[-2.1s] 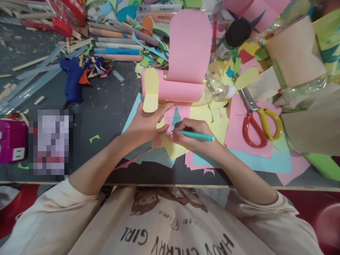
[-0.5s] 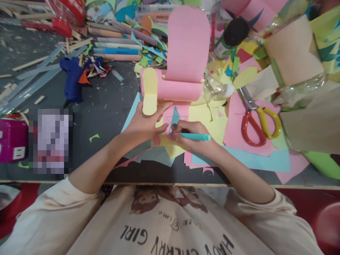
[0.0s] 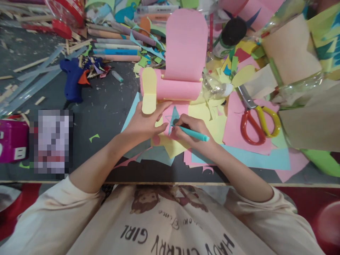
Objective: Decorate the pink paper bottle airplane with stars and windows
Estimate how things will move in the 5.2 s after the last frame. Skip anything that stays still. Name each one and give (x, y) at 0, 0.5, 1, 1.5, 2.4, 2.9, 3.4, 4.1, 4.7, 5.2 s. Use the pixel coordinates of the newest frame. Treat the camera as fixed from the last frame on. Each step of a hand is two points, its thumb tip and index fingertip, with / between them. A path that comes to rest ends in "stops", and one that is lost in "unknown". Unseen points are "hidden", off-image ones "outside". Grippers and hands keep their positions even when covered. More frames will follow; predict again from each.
teal marker pen: (192, 133) (193, 132) (195, 133) (197, 129) (196, 134) (196, 134) (197, 134) (196, 131) (196, 130) (207, 125)
right hand: (175, 131)/(181, 134) (177, 131)/(183, 133) (178, 133)/(183, 136) (176, 129)/(177, 126) (175, 134)/(183, 136) (176, 134)/(184, 136) (175, 132)/(184, 135) (179, 132)/(181, 134) (178, 129)/(184, 134) (183, 116)/(189, 127)

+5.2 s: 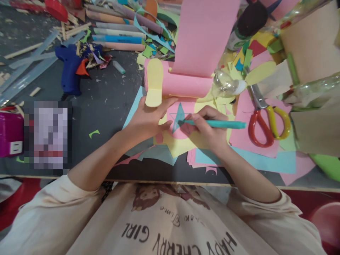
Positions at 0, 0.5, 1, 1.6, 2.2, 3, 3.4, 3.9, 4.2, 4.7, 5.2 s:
teal marker pen: (215, 124) (201, 114) (197, 116) (194, 117) (196, 116) (194, 121) (193, 121) (192, 121) (192, 122) (204, 125) (198, 127)
right hand: (188, 114)/(195, 125) (179, 113)/(192, 120) (179, 115)/(190, 121) (178, 119)/(190, 123) (176, 118)/(189, 122) (176, 121)/(187, 125) (176, 124)/(188, 127) (174, 124)/(187, 127) (173, 124)/(186, 129) (181, 124)/(186, 123) (182, 128)/(184, 130)

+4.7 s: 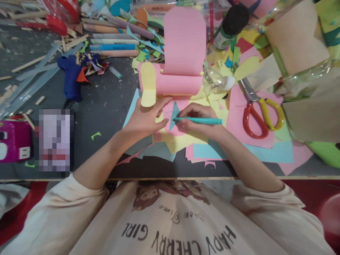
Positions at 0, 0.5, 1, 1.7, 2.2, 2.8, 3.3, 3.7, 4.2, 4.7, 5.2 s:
teal marker pen: (198, 120) (194, 123) (204, 116) (200, 123) (201, 123) (202, 121) (201, 115) (200, 117) stops
right hand: (177, 122)/(182, 120) (179, 125)/(181, 127) (181, 117)/(190, 120) (181, 128)/(183, 128) (182, 127)/(186, 129) (181, 124)/(186, 125) (177, 116)/(192, 123) (177, 117)/(192, 121) (180, 116)/(191, 121) stops

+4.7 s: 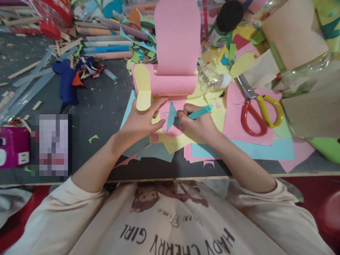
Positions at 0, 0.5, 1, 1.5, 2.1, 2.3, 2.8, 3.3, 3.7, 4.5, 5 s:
teal marker pen: (195, 115) (195, 116) (208, 108) (207, 102) (208, 103) (206, 106) (199, 121) stops
small clear and teal pen cap: (110, 75) (110, 75) (110, 75) (112, 77) (109, 81) (107, 79) (112, 84) hidden hidden hidden hidden
left hand: (162, 119)/(166, 101) (162, 119)/(166, 101) (124, 99)/(125, 108) (113, 87)/(118, 78) (113, 86)/(113, 82) (108, 83)/(110, 74) (116, 87)/(117, 86) (168, 129)/(172, 130) stops
right hand: (177, 116)/(188, 121) (177, 118)/(189, 122) (183, 107)/(192, 112) (205, 90)/(190, 101) (205, 91)/(191, 103) (189, 103)/(186, 108) (178, 126)/(182, 124) (180, 127)/(182, 128) (181, 125)/(184, 126) stops

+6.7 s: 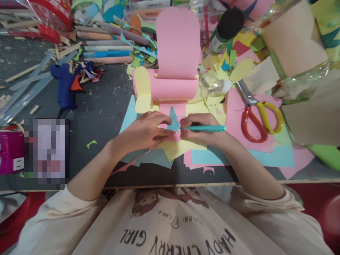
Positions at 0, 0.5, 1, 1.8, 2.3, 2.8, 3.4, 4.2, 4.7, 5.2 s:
teal marker pen: (203, 128) (203, 127) (203, 126) (203, 123) (201, 127) (201, 128) (199, 129) (200, 132) (202, 129) (199, 134)
right hand: (183, 134)/(187, 134) (182, 132)/(187, 133) (183, 131)/(187, 133) (179, 128)/(182, 126) (181, 131)/(187, 132) (181, 131)/(186, 132) (181, 132)/(185, 134) (180, 134)/(186, 136) (180, 129)/(184, 128) (180, 134)/(183, 135)

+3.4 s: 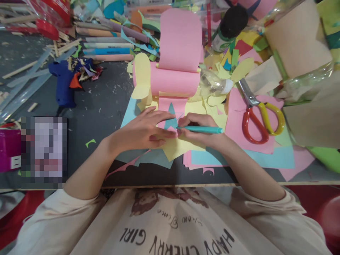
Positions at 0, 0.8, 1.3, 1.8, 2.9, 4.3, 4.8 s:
teal marker pen: (200, 129) (200, 132) (202, 129) (199, 135) (198, 136) (202, 134) (202, 128)
right hand: (181, 132)/(185, 133) (180, 134)/(186, 136) (180, 129)/(184, 128) (180, 133)/(183, 134) (180, 134)/(184, 136) (183, 134)/(191, 137) (182, 124)/(186, 132)

